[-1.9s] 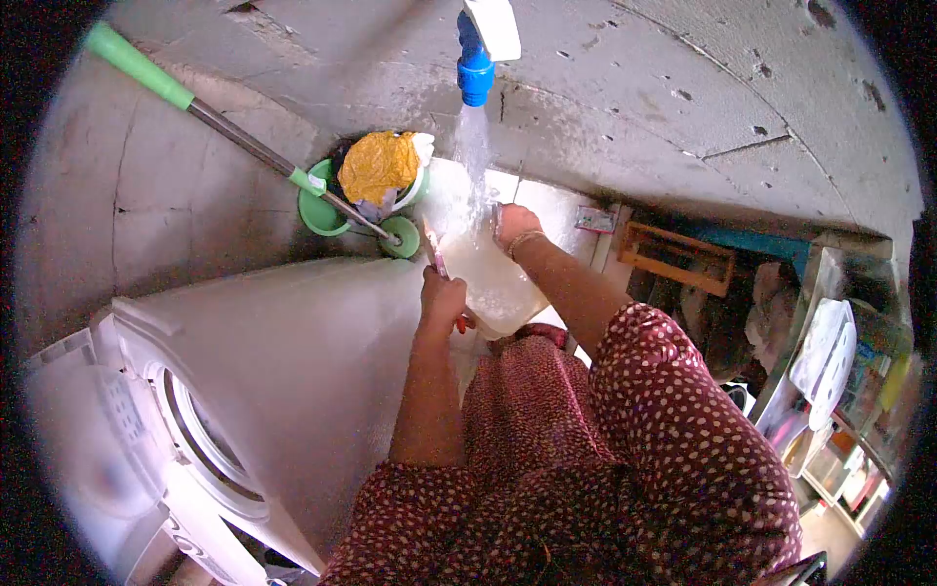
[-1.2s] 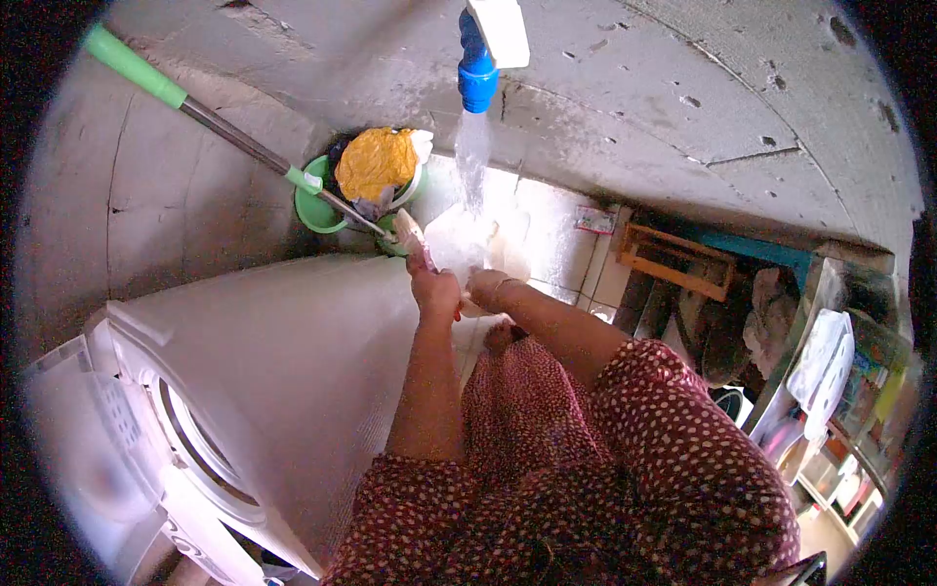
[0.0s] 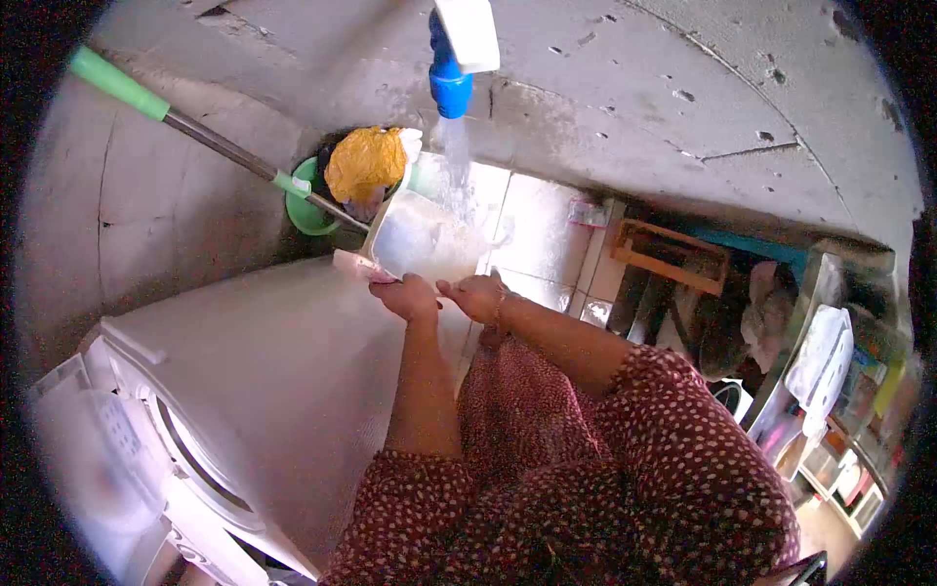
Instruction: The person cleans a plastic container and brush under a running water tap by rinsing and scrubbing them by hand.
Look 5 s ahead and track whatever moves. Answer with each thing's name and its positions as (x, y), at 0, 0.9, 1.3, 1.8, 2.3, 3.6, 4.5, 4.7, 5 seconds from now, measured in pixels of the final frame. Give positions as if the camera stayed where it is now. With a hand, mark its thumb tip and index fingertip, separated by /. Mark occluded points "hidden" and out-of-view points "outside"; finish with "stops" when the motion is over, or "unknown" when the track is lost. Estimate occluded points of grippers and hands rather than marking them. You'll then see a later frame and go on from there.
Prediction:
translucent white plastic container: (425, 242) (433, 249) (442, 262) (428, 263) (412, 265) (428, 265) (447, 226) (460, 220) (436, 234)
scrub brush with red-tipped handle: (382, 275) (393, 252) (407, 248) (400, 289) (373, 300) (388, 291) (412, 242) (411, 241) (396, 259)
left hand: (405, 282)/(383, 281) (411, 249)/(391, 261) (432, 240)/(422, 266) (424, 279)/(415, 273) (394, 291)/(399, 288) (417, 298)/(415, 286) (435, 255)/(426, 248) (435, 254)/(425, 243) (420, 269)/(405, 260)
right hand: (442, 288)/(450, 301) (451, 292)/(456, 291) (460, 258)/(479, 267) (462, 302)/(457, 284) (629, 400)/(631, 397) (481, 467)/(476, 446) (455, 215)/(454, 210) (440, 211)/(439, 195) (446, 261)/(451, 250)

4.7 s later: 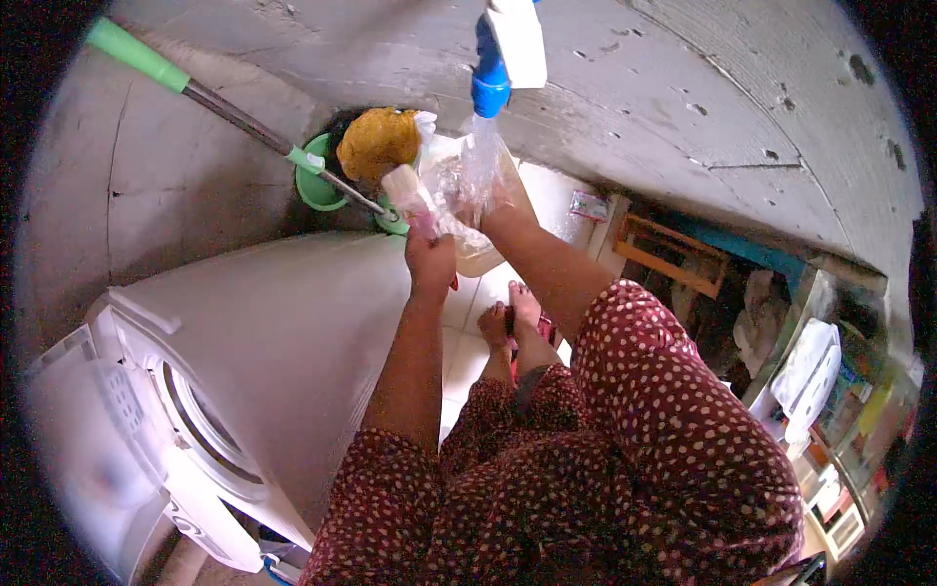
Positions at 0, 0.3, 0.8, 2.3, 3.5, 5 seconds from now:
translucent white plastic container: (471, 205) (446, 216) (459, 244) (459, 241) (446, 208) (462, 237)
scrub brush with red-tipped handle: (423, 223) (407, 239) (421, 239) (452, 221) (444, 262) (472, 227)
left hand: (446, 236)/(437, 225) (430, 250)/(415, 240) (434, 258)/(423, 243) (425, 235)/(426, 230) (423, 219)/(405, 209) (433, 228)/(449, 231)
right hand: (452, 195)/(451, 179) (453, 243)/(459, 233) (446, 183)/(429, 181) (440, 212)/(439, 210) (442, 270)/(447, 266) (440, 229)/(447, 234)

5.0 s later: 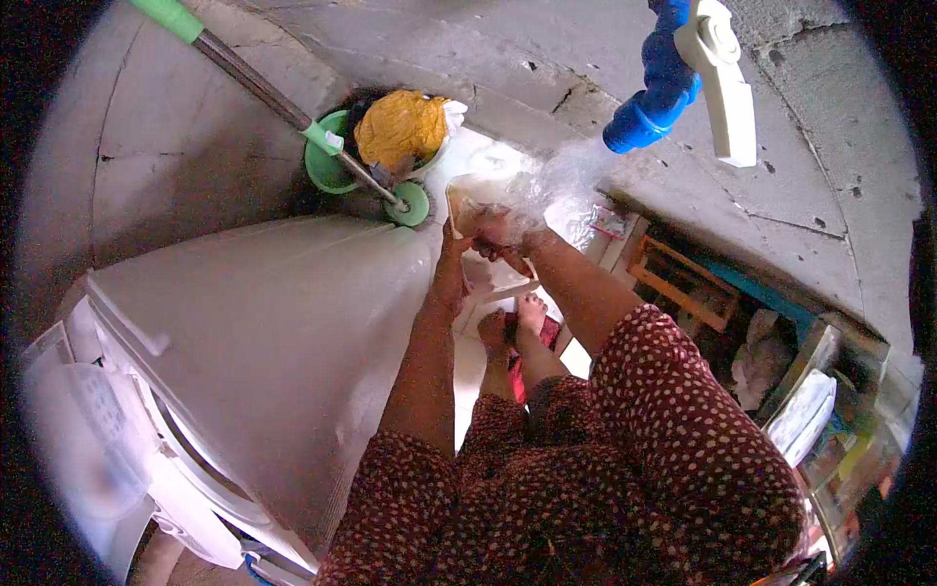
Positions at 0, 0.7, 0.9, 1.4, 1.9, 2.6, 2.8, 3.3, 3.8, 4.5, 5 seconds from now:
translucent white plastic container: (489, 246) (491, 255) (476, 260) (482, 263) (471, 261) (458, 264) (483, 289) (493, 289) (492, 290) (499, 260) (497, 267)
scrub brush with red-tipped handle: (498, 234) (481, 247) (499, 248) (485, 266) (484, 259) (473, 257) (468, 266) (502, 268) (492, 247) (484, 261) (480, 232)
left hand: (460, 233)/(474, 237) (476, 260)/(450, 233) (485, 271)/(446, 247) (481, 267)/(454, 237) (474, 275)/(450, 238) (483, 292)/(464, 263) (448, 278)/(428, 268) (458, 274)/(444, 265) (477, 278)/(467, 259) (489, 296)/(466, 258) (492, 304)/(461, 263)
right hand: (464, 232)/(469, 238) (463, 240)/(458, 224) (476, 239)/(472, 227) (464, 235)/(468, 236) (461, 246)/(463, 243) (442, 250)/(433, 251) (467, 290)/(465, 281) (496, 277)/(491, 271) (484, 252)/(487, 247) (480, 272)/(475, 256) (468, 249)/(463, 238)

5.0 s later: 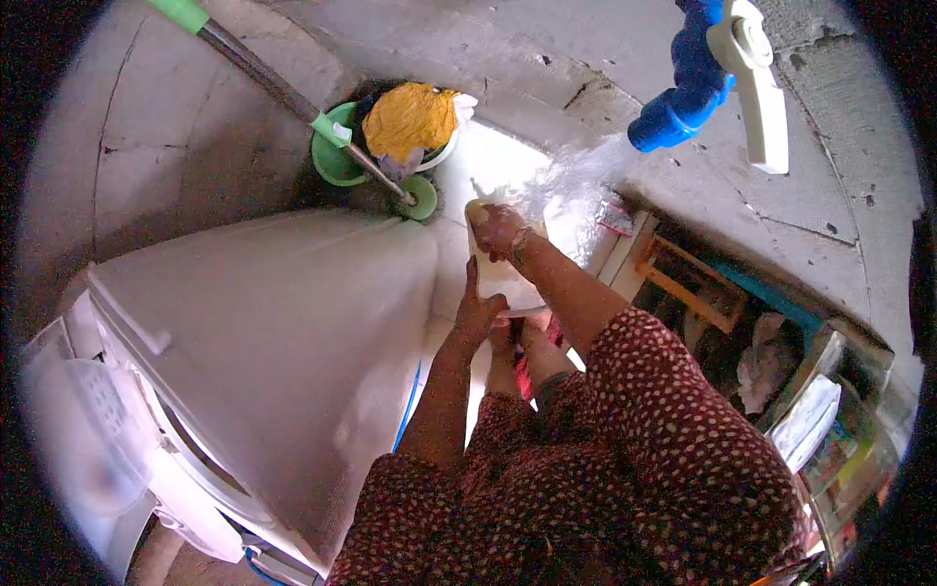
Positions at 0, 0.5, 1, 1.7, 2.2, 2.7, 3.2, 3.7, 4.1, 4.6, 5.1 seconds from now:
translucent white plastic container: (507, 264) (502, 252) (517, 264) (521, 264) (514, 273) (504, 275) (500, 272) (500, 274) (515, 292) (523, 296) (519, 278)
scrub brush with red-tipped handle: (489, 227) (484, 252) (501, 237) (510, 239) (502, 245) (494, 253) (488, 238) (504, 246) (480, 292) (485, 277) (502, 233)
left hand: (501, 301)/(470, 259) (494, 296)/(467, 247) (505, 302)/(474, 255) (510, 301)/(481, 250) (511, 308)/(475, 260) (507, 310)/(472, 263) (501, 306)/(460, 261) (509, 313)/(486, 282) (466, 269)/(470, 263) (471, 250)/(478, 246) (467, 252)/(479, 242)
right hand: (477, 245)/(472, 234) (466, 260)/(473, 258) (478, 248)/(484, 241) (491, 264)/(487, 246) (479, 264)/(486, 265) (473, 267)/(475, 264) (472, 259)/(470, 255) (486, 263)/(489, 249) (469, 304)/(475, 296) (468, 278)/(470, 271) (478, 256)/(477, 234)

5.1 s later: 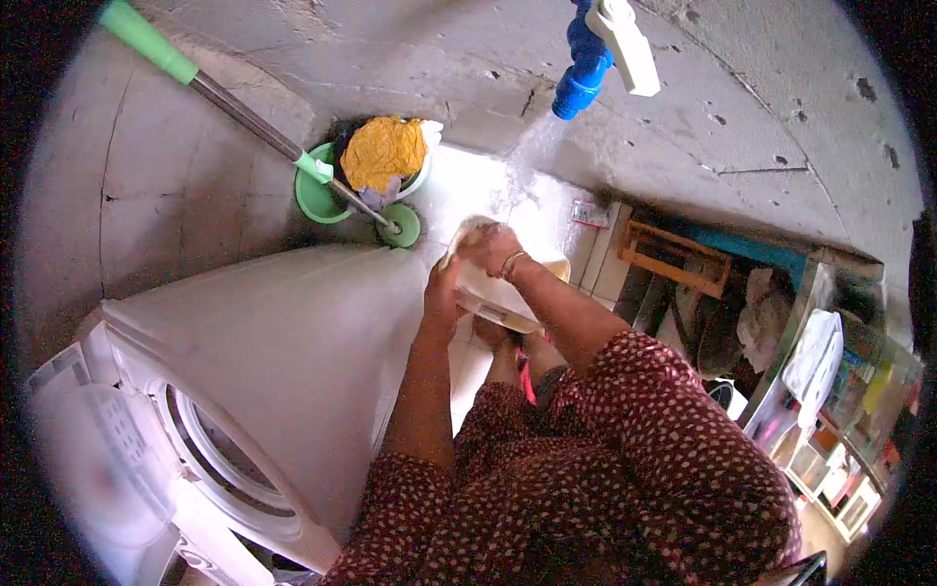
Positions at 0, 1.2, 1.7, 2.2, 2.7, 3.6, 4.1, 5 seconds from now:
translucent white plastic container: (505, 278) (445, 241) (427, 235) (436, 230) (435, 233) (455, 235) (470, 243) (471, 247)
scrub brush with red-tipped handle: (483, 240) (503, 277) (482, 278) (505, 267) (511, 264) (518, 286) (525, 284) (553, 229)
left hand: (453, 261)/(463, 252) (422, 269)/(384, 258) (398, 269)/(370, 260) (415, 247)/(375, 249) (438, 265)/(421, 269) (457, 269)/(445, 267) (461, 276)/(439, 269) (443, 260)/(422, 246)
right hand: (464, 265)/(461, 245) (485, 293)/(461, 274) (470, 292)/(441, 269) (472, 285)/(468, 268) (487, 287)/(473, 276) (483, 298)/(484, 282) (481, 293)/(484, 285) (507, 254)/(519, 242)

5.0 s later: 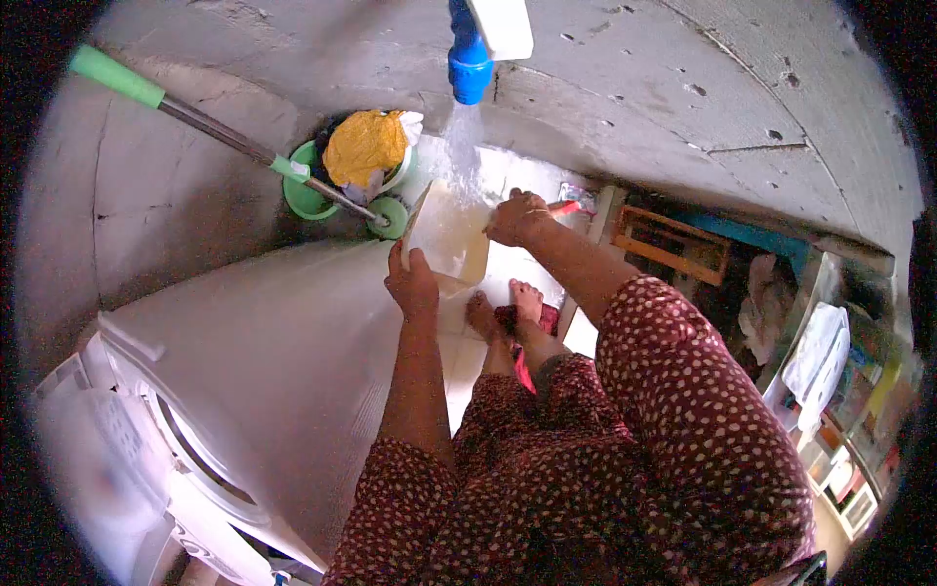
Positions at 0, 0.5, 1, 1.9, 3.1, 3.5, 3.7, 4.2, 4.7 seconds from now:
translucent white plastic container: (448, 239) (455, 244) (447, 247) (428, 218) (434, 238) (432, 235) (446, 233) (434, 226) (418, 232)
scrub brush with red-tipped handle: (533, 217) (494, 258) (504, 244) (506, 218) (498, 219) (487, 238) (489, 244) (472, 246) (464, 234)
left hand: (419, 253)/(398, 240) (429, 261)/(407, 240) (413, 265)/(399, 252) (407, 244)/(382, 232) (435, 263)/(394, 250) (436, 251)/(390, 230) (439, 253)/(402, 233) (424, 245)/(387, 239) (405, 248)/(383, 250)
right hand: (484, 245)/(498, 232) (448, 279)/(467, 265) (468, 267)/(472, 243) (464, 221)/(481, 200) (478, 232)/(493, 209) (473, 243)/(481, 238) (476, 250)/(487, 234) (445, 239)/(465, 230) (450, 240)/(461, 234)

